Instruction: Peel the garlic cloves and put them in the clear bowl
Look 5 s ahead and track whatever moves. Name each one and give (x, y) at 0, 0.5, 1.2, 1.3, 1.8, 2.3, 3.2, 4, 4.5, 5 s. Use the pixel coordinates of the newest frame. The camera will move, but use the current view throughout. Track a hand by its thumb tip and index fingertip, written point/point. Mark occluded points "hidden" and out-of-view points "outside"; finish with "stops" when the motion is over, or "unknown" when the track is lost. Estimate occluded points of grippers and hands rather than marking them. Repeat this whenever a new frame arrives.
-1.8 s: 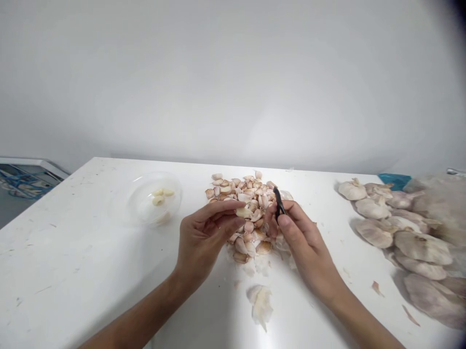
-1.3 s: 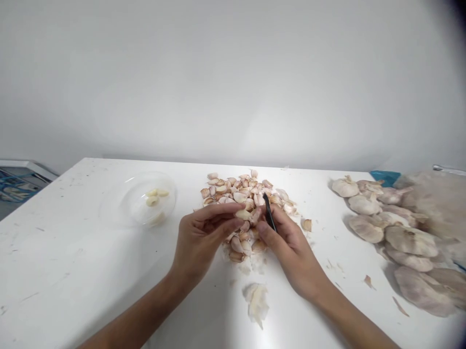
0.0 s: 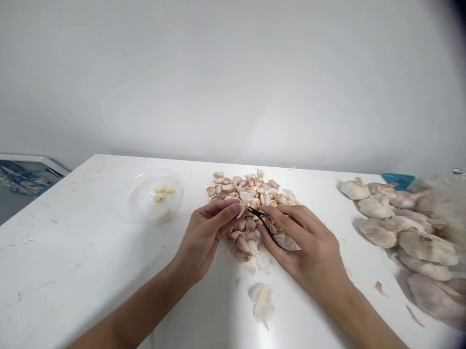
black nippers: (262, 219) (268, 217) (274, 230) (274, 231) (267, 232) (267, 232) (265, 229) (269, 223) (275, 217) (277, 215)
left hand: (242, 204)/(239, 202) (245, 208)/(242, 197) (239, 221)/(247, 206) (239, 222)/(250, 207) (239, 226)/(255, 214) (240, 226)/(256, 214) (242, 219)/(244, 210) (243, 221)/(247, 212) (244, 222)/(248, 212) (238, 214)/(240, 205)
right hand: (266, 227)/(262, 209) (270, 224)/(263, 206) (280, 235)/(273, 217) (279, 235)/(272, 217) (272, 237)/(264, 221) (270, 237)/(261, 219) (268, 237)/(263, 220) (273, 230)/(267, 217) (280, 225)/(273, 212) (274, 223)/(269, 207)

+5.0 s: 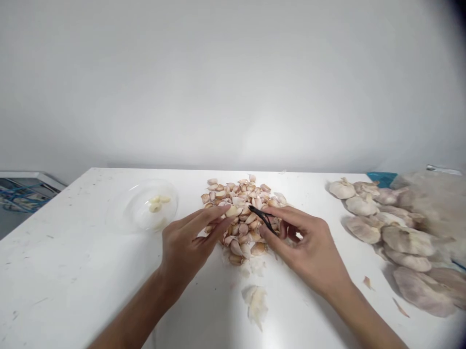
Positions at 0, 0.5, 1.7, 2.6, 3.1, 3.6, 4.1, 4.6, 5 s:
black nippers: (264, 218) (256, 224) (259, 222) (259, 226) (259, 226) (258, 226) (259, 226) (259, 224) (255, 227)
left hand: (228, 219)/(229, 210) (232, 222)/(235, 214) (234, 221)/(234, 210) (233, 217)/(231, 208) (237, 223)/(236, 213) (238, 222)/(236, 212) (237, 222)/(237, 213) (236, 221)/(236, 212) (227, 213)/(227, 205)
right hand: (261, 226)/(256, 211) (258, 229)/(252, 213) (257, 230)/(250, 214) (263, 234)/(255, 218) (261, 233)/(253, 218) (260, 237)/(246, 223) (259, 234)/(247, 221) stops

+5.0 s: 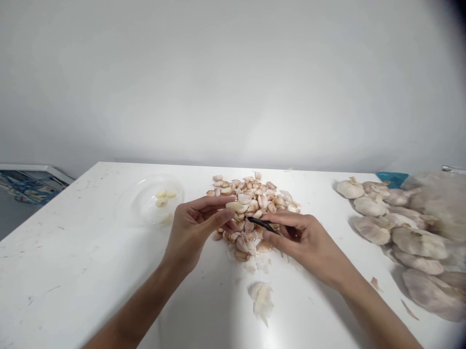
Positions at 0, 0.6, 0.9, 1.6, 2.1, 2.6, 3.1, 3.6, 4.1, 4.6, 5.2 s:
garlic clove: (235, 207) (244, 207) (244, 211) (119, 220) (41, 250) (41, 256) (94, 239) (201, 217) (241, 198) (247, 212) (250, 213)
black nippers: (262, 224) (273, 221) (269, 223) (181, 267) (132, 273) (84, 280) (84, 280) hidden hidden hidden hidden
silver metal tweezers: hidden hidden (45, 334) (45, 334) (50, 339) (53, 344) (56, 348) (299, 291) (325, 295) hidden hidden
left hand: (235, 209)/(235, 201) (239, 207)/(241, 207) (241, 209)/(243, 220) (96, 220)/(122, 228) (13, 251)/(45, 263) (19, 258)/(50, 264) (79, 240)/(97, 246) (201, 215)/(204, 229) (243, 193)/(242, 209) (245, 210)/(247, 216) (252, 223)/(246, 208)
right hand: (264, 230)/(256, 214) (269, 226)/(264, 210) (265, 232)/(262, 214) (177, 275)/(178, 264) (77, 275)/(76, 264) (97, 287)/(109, 268) (154, 286)/(145, 293) (293, 266)/(291, 257) (305, 277)/(298, 268) (306, 233)/(313, 223) (289, 221)/(306, 211)

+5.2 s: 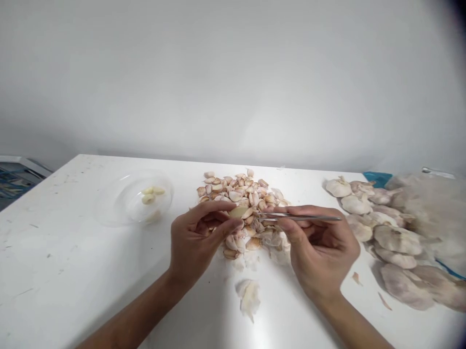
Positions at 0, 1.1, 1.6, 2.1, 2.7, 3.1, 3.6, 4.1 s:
garlic clove: (238, 212) (245, 225) (246, 224) (248, 227) (248, 226) (248, 226) (244, 221) (241, 217)
silver metal tweezers: (299, 217) (290, 230) (288, 231) (289, 227) (290, 227) (291, 226) (287, 218) (288, 229)
left hand: (240, 222)/(234, 208) (251, 230)/(238, 226) (251, 232)/(237, 228) (253, 234)/(238, 229) (252, 233)/(239, 230) (253, 232)/(238, 230) (250, 227)/(236, 225) (247, 222)/(232, 222)
right hand: (277, 221)/(294, 213) (271, 228)/(288, 224) (268, 230)/(286, 225) (274, 226)/(287, 223) (275, 225)/(288, 223) (275, 225)/(288, 222) (275, 219)/(285, 215) (265, 231)/(284, 225)

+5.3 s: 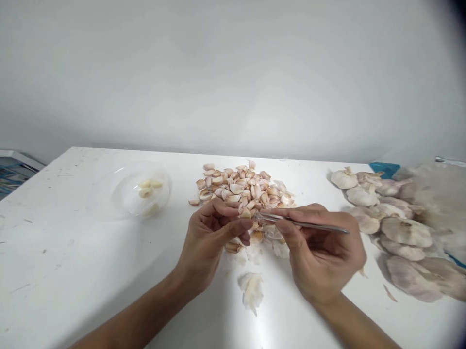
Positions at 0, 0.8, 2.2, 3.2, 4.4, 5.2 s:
silver metal tweezers: (302, 224) (294, 215) (302, 218) (306, 210) (300, 216) (321, 221)
left hand: (253, 219)/(233, 219) (256, 223)/(234, 224) (255, 222)/(234, 223) (249, 209)/(249, 205) (251, 216)/(248, 208) (248, 213)/(249, 204)
right hand: (274, 223)/(297, 217) (278, 217)/(292, 212) (283, 219)/(298, 213) (290, 211)/(304, 206) (281, 215)/(295, 211) (289, 218)/(314, 212)

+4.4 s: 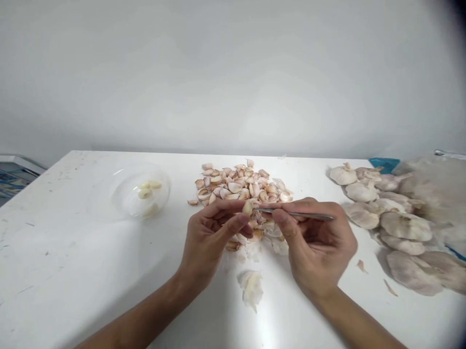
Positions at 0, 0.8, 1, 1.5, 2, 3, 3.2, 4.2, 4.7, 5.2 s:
garlic clove: (248, 208) (246, 205) (249, 210) (253, 213) (253, 216) (251, 215) (252, 215) (253, 214) (251, 212) (251, 211)
silver metal tweezers: (295, 213) (315, 217) (301, 218) (302, 219) (301, 212) (304, 223) (304, 223) (304, 226) (296, 212) (284, 203)
left hand: (247, 214)/(245, 206) (244, 212)/(246, 202) (247, 216)/(248, 204) (249, 218)/(253, 207) (250, 219)/(256, 209) (247, 221)/(252, 208) (246, 222)/(252, 209) (249, 221)/(252, 209) stops
right hand: (277, 213)/(289, 209) (284, 215)/(307, 209) (276, 219)/(295, 213) (281, 218)/(299, 214) (286, 215)/(298, 210) (279, 223)/(298, 214) (278, 223)/(296, 215) (285, 223)/(302, 216) (284, 214)/(298, 209) (278, 203)/(288, 202)

